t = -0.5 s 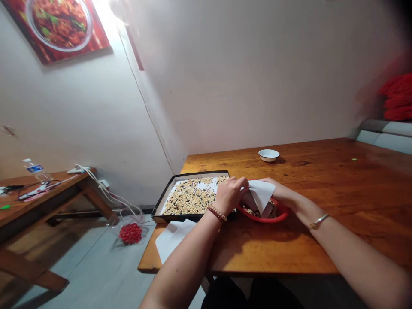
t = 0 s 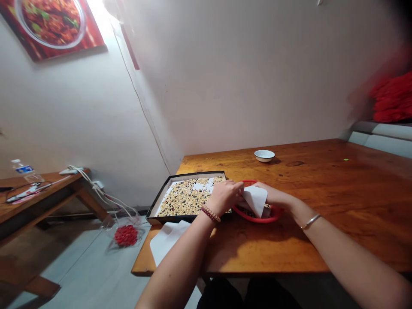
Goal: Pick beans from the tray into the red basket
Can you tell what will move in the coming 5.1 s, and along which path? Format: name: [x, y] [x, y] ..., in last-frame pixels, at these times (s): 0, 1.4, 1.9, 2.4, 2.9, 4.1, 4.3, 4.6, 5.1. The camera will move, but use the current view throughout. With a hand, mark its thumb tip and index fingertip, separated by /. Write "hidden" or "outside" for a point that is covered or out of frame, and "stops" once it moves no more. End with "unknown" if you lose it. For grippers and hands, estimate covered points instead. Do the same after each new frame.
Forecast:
white paper towel: [255, 199] [254, 186] [256, 185] [252, 187] [251, 188] hidden hidden [253, 186] [254, 195]
left hand: [242, 196]/[239, 193] [222, 193]/[223, 195] [223, 192]/[223, 196] [221, 193]/[222, 196] [240, 182]/[241, 183] [223, 191]/[224, 195] [222, 192]/[223, 196] [226, 184]/[227, 186] [241, 192]/[239, 187]
right hand: [243, 197]/[252, 198] [253, 171]/[249, 173] [252, 170]/[249, 173] [249, 172]/[245, 176] [245, 182]/[245, 183] unknown

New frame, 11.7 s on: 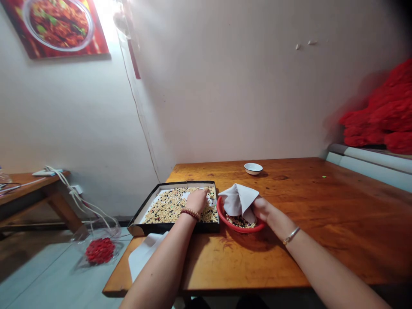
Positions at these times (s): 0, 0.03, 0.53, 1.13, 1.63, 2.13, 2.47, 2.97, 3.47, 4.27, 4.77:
left hand: [206, 198]/[208, 195] [206, 199]/[209, 195] [206, 199]/[206, 202] [232, 197]/[232, 198] [232, 198]/[226, 192] [201, 197]/[201, 197] [201, 198]/[205, 198] [204, 198]/[205, 198] [197, 193]/[198, 195] [197, 198]/[197, 200] [233, 196]/[232, 196]

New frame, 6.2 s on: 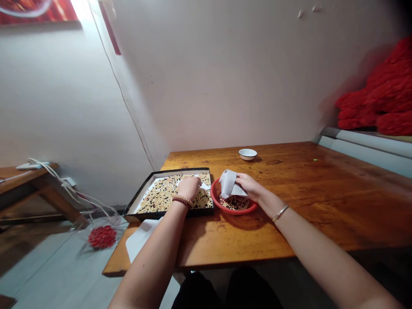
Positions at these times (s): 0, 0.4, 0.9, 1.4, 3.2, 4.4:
white paper towel: [230, 184] [232, 180] [232, 179] [232, 180] [238, 188] [236, 184]
left hand: [198, 186]/[200, 187] [197, 187]/[198, 189] [197, 188]/[197, 189] [197, 188]/[197, 190] [223, 182]/[223, 183] [191, 187]/[193, 188]
right hand: [227, 180]/[224, 179] [234, 170]/[231, 171] stops

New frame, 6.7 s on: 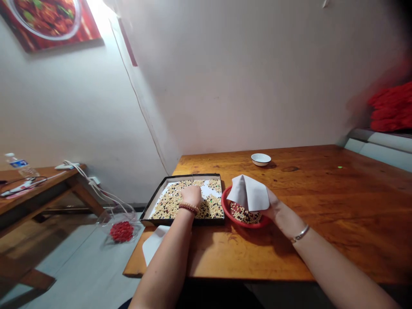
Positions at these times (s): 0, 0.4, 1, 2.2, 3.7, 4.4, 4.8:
white paper towel: [248, 193] [248, 193] [247, 192] [241, 190] [248, 192] [243, 196] [248, 202]
left hand: [197, 195]/[196, 194] [197, 195]/[197, 193] [235, 186]/[235, 186] [204, 188]/[204, 188] [210, 179]/[210, 180] [234, 188]/[236, 189] [238, 194]/[236, 195]
right hand: [246, 184]/[242, 186] [246, 180]/[238, 180] [242, 181]/[237, 184] [238, 191]/[233, 184] [248, 182]/[245, 188] [238, 193]/[236, 189] [237, 199]/[239, 200]

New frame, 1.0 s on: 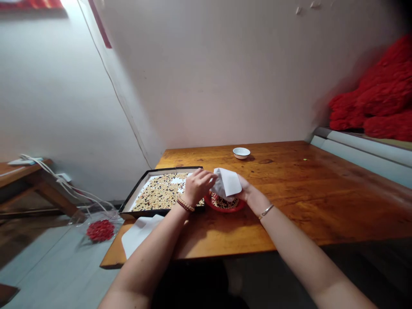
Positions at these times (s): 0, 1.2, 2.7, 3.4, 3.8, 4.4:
white paper towel: [226, 183] [221, 181] [226, 182] [221, 186] [226, 192] [224, 188]
left hand: [215, 177]/[216, 178] [186, 181]/[187, 181] [192, 172]/[192, 173] [214, 179]/[215, 181] [218, 185]/[216, 186] [181, 180]/[183, 180]
right hand: [222, 173]/[217, 175] [218, 182]/[213, 176] [227, 173]/[224, 179] [217, 183]/[215, 180] [216, 189]/[218, 190] [219, 185]/[220, 184]

